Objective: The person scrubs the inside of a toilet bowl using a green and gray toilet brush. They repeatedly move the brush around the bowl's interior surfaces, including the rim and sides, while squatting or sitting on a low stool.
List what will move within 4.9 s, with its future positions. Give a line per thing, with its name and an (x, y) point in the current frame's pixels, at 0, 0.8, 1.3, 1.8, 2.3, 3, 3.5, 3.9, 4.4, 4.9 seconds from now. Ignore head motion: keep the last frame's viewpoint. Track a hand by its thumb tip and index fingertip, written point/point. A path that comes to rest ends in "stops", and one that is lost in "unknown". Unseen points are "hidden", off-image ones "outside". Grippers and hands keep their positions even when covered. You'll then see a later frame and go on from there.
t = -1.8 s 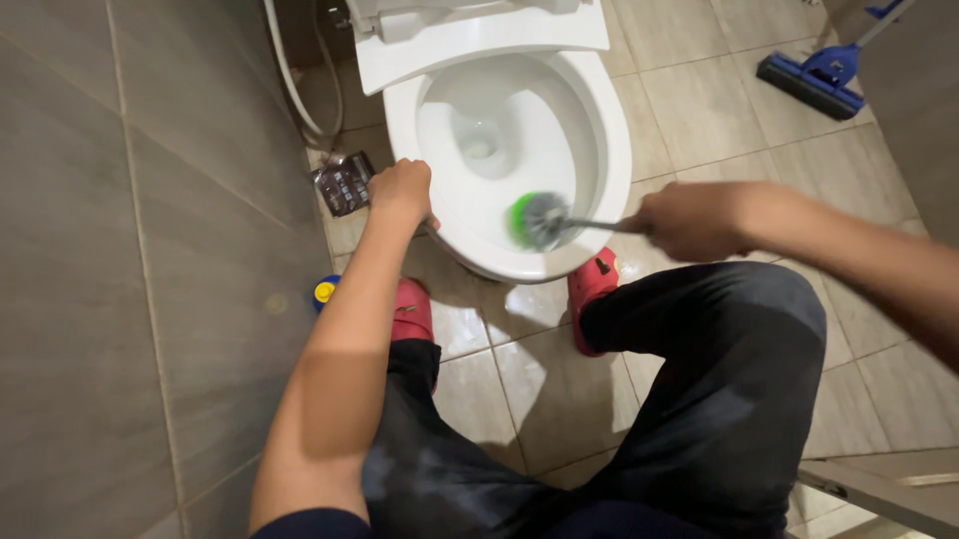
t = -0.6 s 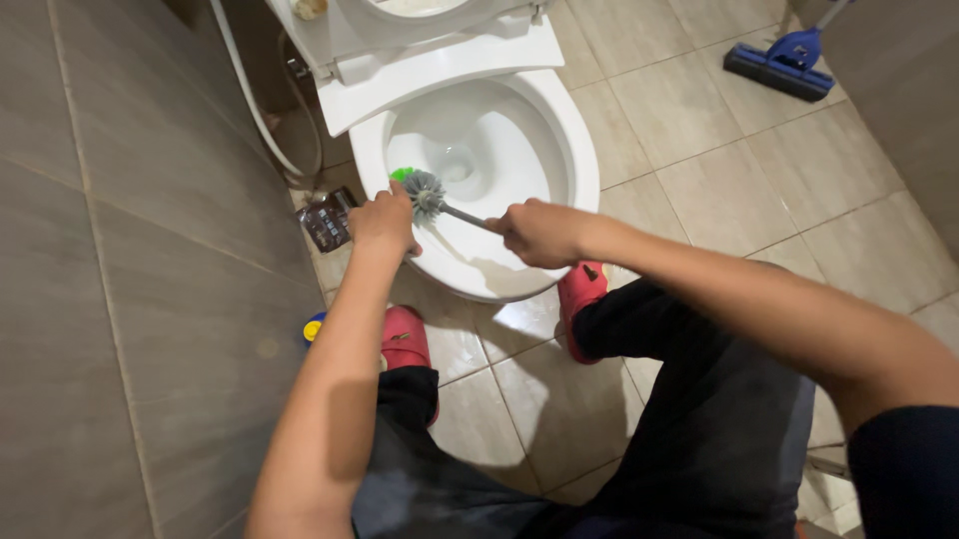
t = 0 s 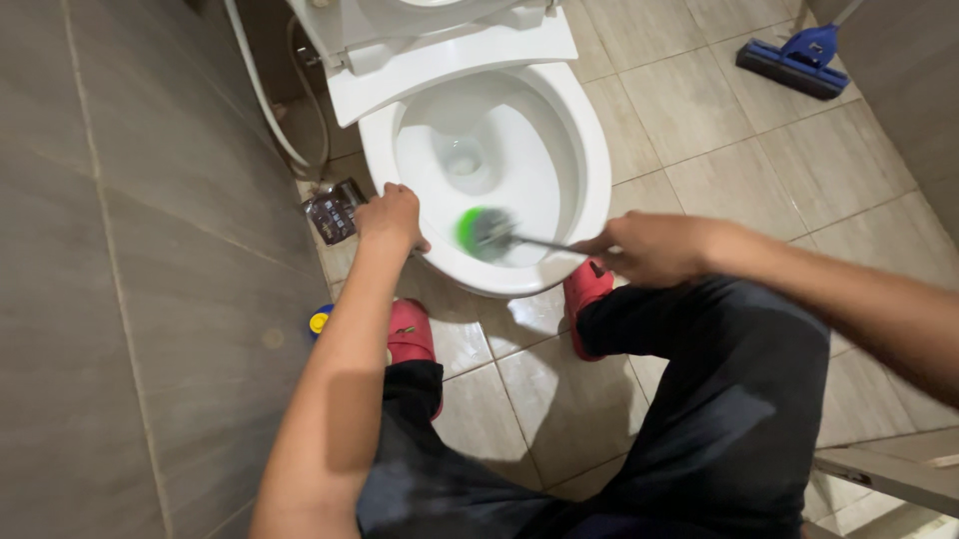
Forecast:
green and gray toilet brush: (529, 241) (536, 231) (580, 177) (533, 215) (540, 227) (578, 254) (573, 243) (558, 238) (536, 213) (485, 166)
left hand: (425, 253)/(398, 197) (566, 253)/(562, 236) (588, 193)/(596, 184) (555, 224)/(564, 226) (563, 237)/(575, 240) (584, 275)/(582, 242) (489, 276)/(453, 243) (478, 283)/(434, 241) (464, 273)/(430, 245) (403, 216)/(401, 213)
right hand: (603, 261)/(565, 251) (605, 234)/(568, 233) (599, 207)/(605, 216) (612, 194)/(641, 220) (637, 201)/(662, 230) (651, 244)/(657, 278) (630, 214)/(633, 245) (644, 201)/(642, 227) (599, 161)/(607, 185) (542, 139)/(569, 160)

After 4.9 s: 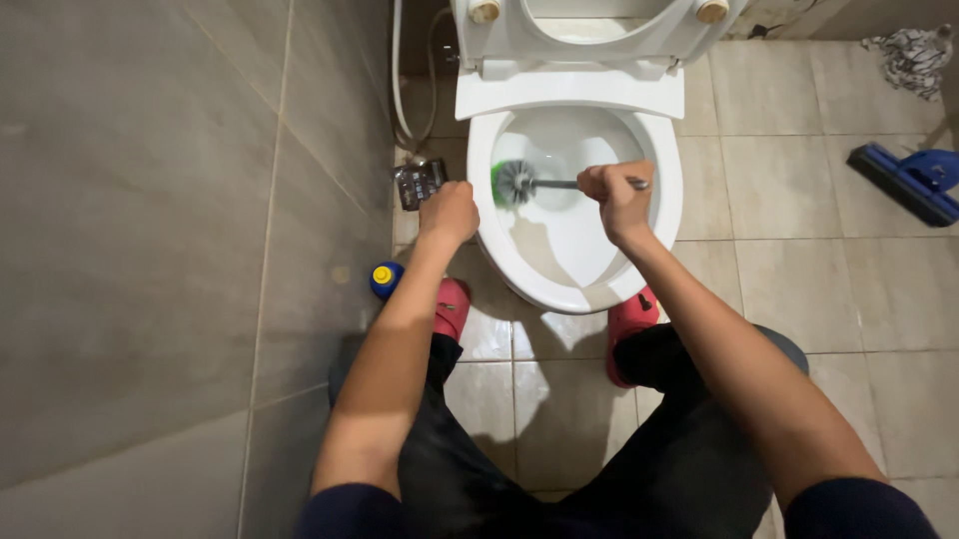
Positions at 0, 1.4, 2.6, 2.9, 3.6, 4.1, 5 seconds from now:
green and gray toilet brush: (550, 184) (618, 183) (627, 221) (609, 257) (580, 256) (634, 222) (599, 221)
left hand: (469, 205)/(468, 202) (497, 225)/(491, 204) (501, 225)/(492, 201) stops
right hand: (605, 176)/(622, 201) (674, 185)/(672, 210) (661, 247)/(654, 263) (650, 290)/(645, 308) (670, 276)/(669, 311) (685, 243)/(680, 272) (660, 238)/(656, 258)

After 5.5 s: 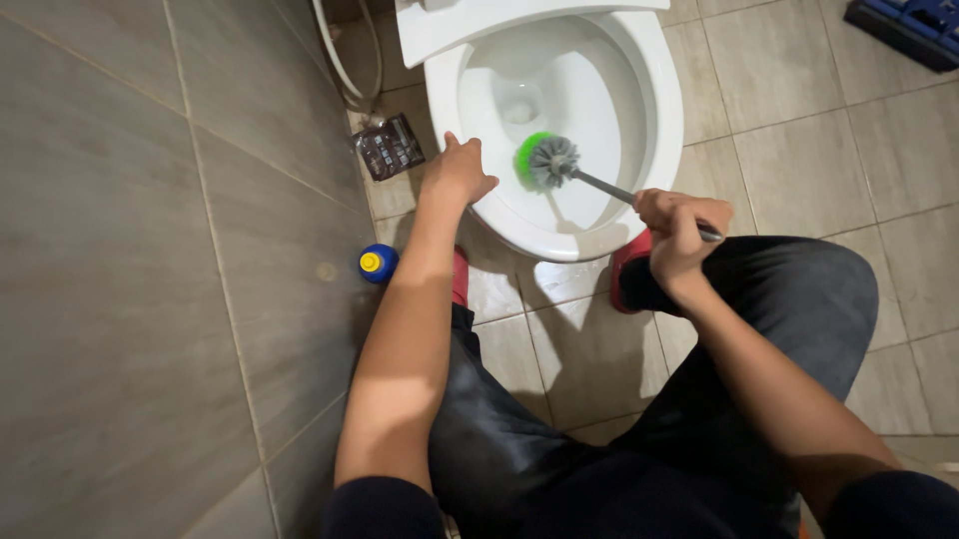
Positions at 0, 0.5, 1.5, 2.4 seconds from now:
green and gray toilet brush: (592, 181) (629, 187) (652, 171) (579, 206)
right hand: (669, 201)/(679, 229) (688, 212)/(693, 243) (682, 170)/(683, 207) (713, 206)/(707, 240)

